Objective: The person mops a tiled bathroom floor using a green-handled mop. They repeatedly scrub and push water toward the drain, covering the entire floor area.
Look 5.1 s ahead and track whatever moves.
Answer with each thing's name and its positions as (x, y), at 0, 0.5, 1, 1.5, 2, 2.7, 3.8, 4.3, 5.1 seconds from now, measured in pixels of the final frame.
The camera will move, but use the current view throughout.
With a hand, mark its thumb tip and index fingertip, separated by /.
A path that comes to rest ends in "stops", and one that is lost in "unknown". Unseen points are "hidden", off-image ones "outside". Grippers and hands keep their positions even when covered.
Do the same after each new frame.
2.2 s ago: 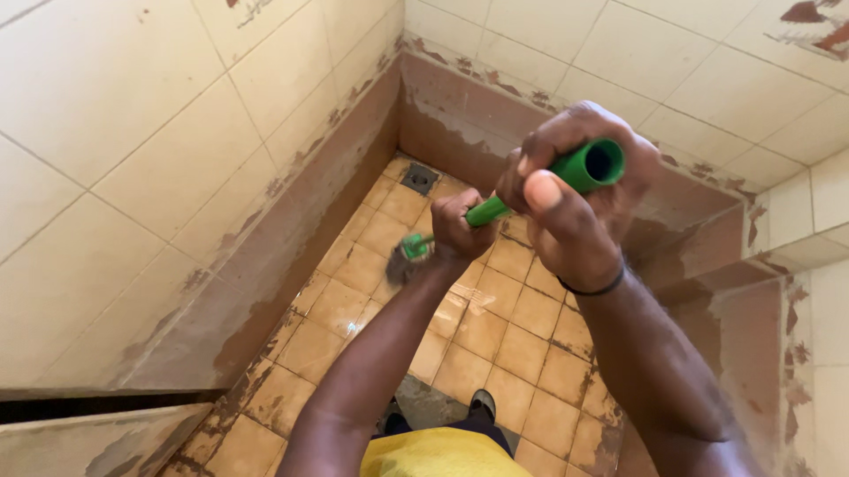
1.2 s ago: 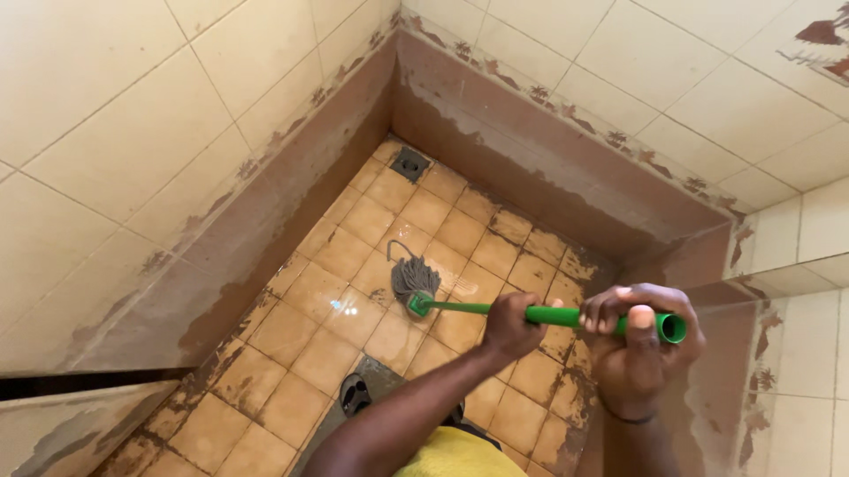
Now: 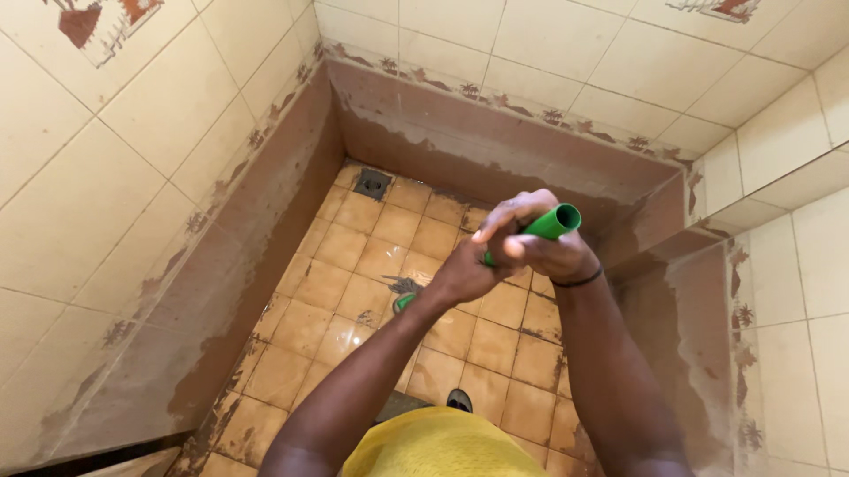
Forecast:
green-handled string mop: (488, 258) (497, 218) (483, 216) (461, 202) (463, 201) (433, 211) (485, 208) (467, 213) (445, 205)
left hand: (519, 256)/(513, 234) (491, 238)/(483, 239) (476, 236)/(481, 220) (460, 219)/(461, 208) (459, 219)/(459, 208) (449, 219)/(444, 217) (513, 195)/(495, 224) (494, 188)/(476, 218) (465, 179)/(446, 196)
right hand: (508, 239)/(484, 232) (472, 207)/(461, 195) (456, 204)/(446, 201) (435, 185)/(430, 179) (437, 182)/(438, 176) (429, 227)/(426, 183) (446, 258)/(455, 234) (439, 251)/(442, 237) (420, 238)/(422, 229)

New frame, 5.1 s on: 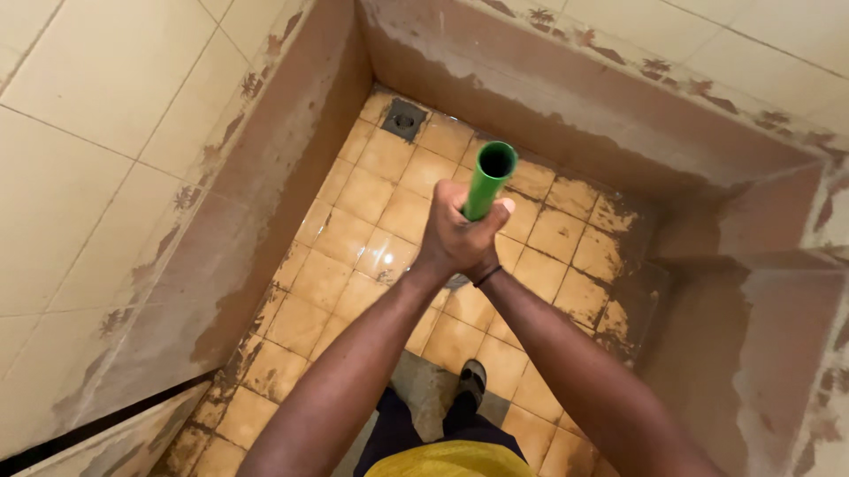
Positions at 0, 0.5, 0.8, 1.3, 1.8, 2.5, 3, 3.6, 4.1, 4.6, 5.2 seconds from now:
green-handled string mop: (478, 207) (501, 205) (506, 203) (522, 220) (681, 233) (525, 338) (286, 431) outside (550, 380) (500, 380) outside
left hand: (509, 204)/(479, 223) (524, 189)/(508, 195) (533, 199)/(514, 209) (566, 245)/(538, 264) outside/(780, 385) (513, 375)/(501, 405) outside outside outside outside outside
right hand: (442, 229)/(446, 216) (479, 226)/(467, 221) (474, 219)/(464, 216) (473, 244)/(475, 232) (523, 279)/(538, 261) (531, 309)/(532, 305) (309, 388)/(311, 379) (317, 460)/(314, 449) (538, 332)/(539, 325) (499, 333)/(502, 323) (287, 476)/(289, 457)

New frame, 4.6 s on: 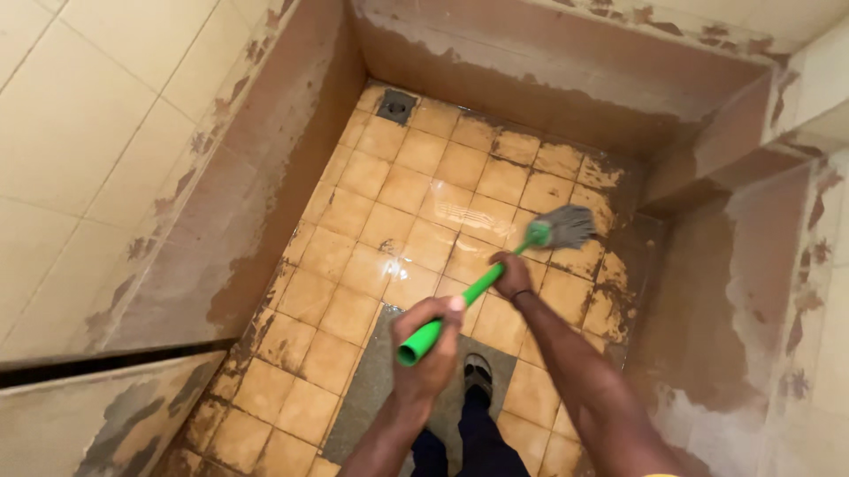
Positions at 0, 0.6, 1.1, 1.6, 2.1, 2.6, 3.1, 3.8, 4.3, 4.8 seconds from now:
green-handled string mop: (482, 284) (289, 383) (360, 321) (537, 211) (467, 238) (319, 315) (359, 305) (563, 231) (489, 281) (304, 366)
left hand: (456, 302)/(459, 313) (338, 399)/(318, 427) (463, 305)/(437, 319) (607, 237)/(579, 238) (442, 259)/(441, 268) (345, 306)/(339, 338) (469, 296)/(438, 313) (623, 259)/(594, 270) (467, 322)/(464, 325) (277, 417)/(260, 461)
right hand: (489, 272)/(490, 262) (299, 376)/(300, 364) (353, 331)/(358, 327) (565, 218)/(559, 220) (481, 226)/(474, 223) (322, 312)/(317, 312) (339, 319)/(337, 315) (553, 222)/(548, 219) (503, 261)/(498, 255) (318, 373)/(317, 365)

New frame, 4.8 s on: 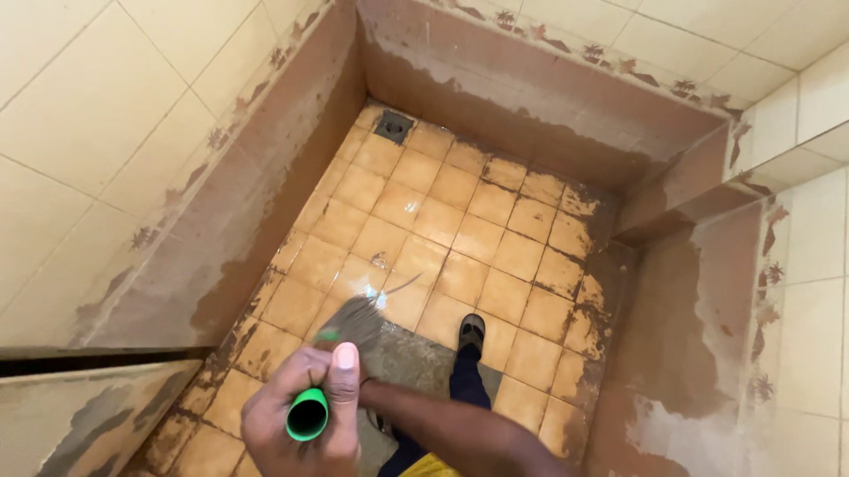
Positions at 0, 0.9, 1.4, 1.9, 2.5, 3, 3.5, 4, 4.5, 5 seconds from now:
green-handled string mop: (328, 341) (479, 261) (528, 191) (398, 223) (294, 281) (425, 225) (518, 196) (459, 235) (288, 301) (274, 287)
left hand: (350, 351)/(331, 391) (599, 306)/(579, 300) (557, 198)/(543, 212) (392, 217)/(389, 227) (364, 234)/(340, 261) (535, 200)/(505, 215) (548, 175)/(528, 196) (445, 221)/(447, 244) (309, 255)/(291, 303) (299, 283)/(287, 263)
right hand: (321, 362)/(320, 355) (458, 260)/(457, 259) (521, 186)/(516, 185) (402, 220)/(397, 218) (283, 304)/(282, 301) (398, 253)/(393, 243) (505, 210)/(504, 207) (457, 243)/(456, 237) (298, 337)/(298, 322) (246, 300)/(225, 280)

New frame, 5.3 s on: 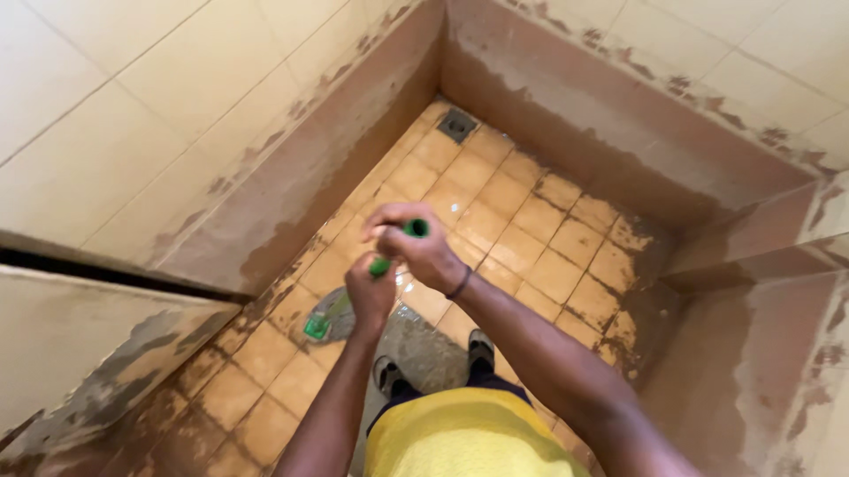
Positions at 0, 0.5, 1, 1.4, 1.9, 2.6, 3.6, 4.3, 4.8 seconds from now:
green-handled string mop: (379, 266) (568, 242) (493, 248) (506, 236) (437, 220) (467, 231) (471, 240) (496, 253) (472, 232)
left hand: (399, 257)/(388, 264) (583, 253)/(560, 254) (511, 228)/(544, 225) (511, 257)/(508, 221) (477, 218)/(444, 226) (513, 232)/(470, 249) (514, 222)/(487, 244) (535, 233)/(514, 251) (477, 210)/(478, 232)
right hand: (380, 234)/(372, 239) (626, 188)/(607, 191) (449, 242)/(448, 238) (437, 236)/(437, 233) (445, 169)/(477, 139) (493, 151)/(576, 25) (481, 154)/(546, 101) (462, 187)/(507, 218) (394, 241)/(444, 250)

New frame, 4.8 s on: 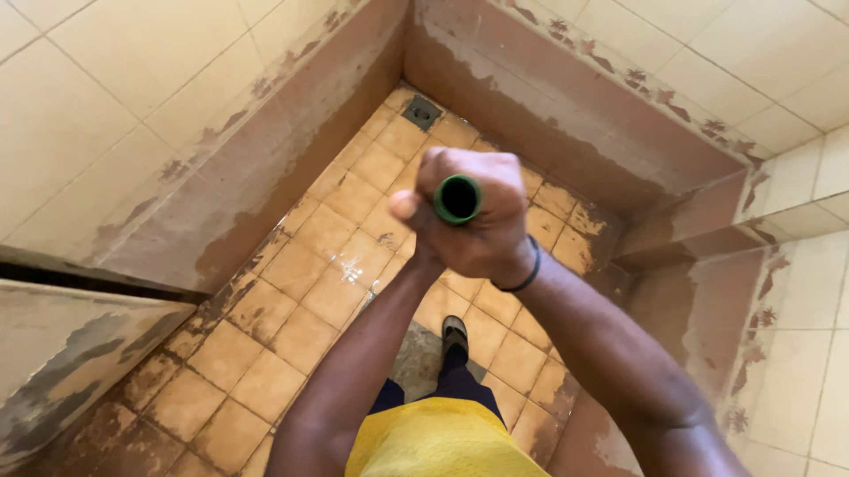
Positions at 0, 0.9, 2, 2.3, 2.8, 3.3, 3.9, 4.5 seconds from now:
green-handled string mop: (456, 201) (488, 208) (451, 187) (414, 206) (477, 192) (524, 165) (444, 153) (451, 167)
left hand: (454, 185)/(455, 209) (497, 198)/(476, 218) (447, 203)/(449, 212) (398, 194)/(391, 201) (534, 190)/(513, 203) (535, 145)/(527, 144) (447, 107)/(437, 105) (499, 126)/(495, 110)
right hand: (390, 201)/(439, 211) (582, 163)/(584, 170) (417, 170)/(430, 177) (405, 182)/(424, 198) (612, 137)/(615, 149) (525, 106)/(529, 122) (431, 45)/(441, 82) (479, 50)/(474, 80)

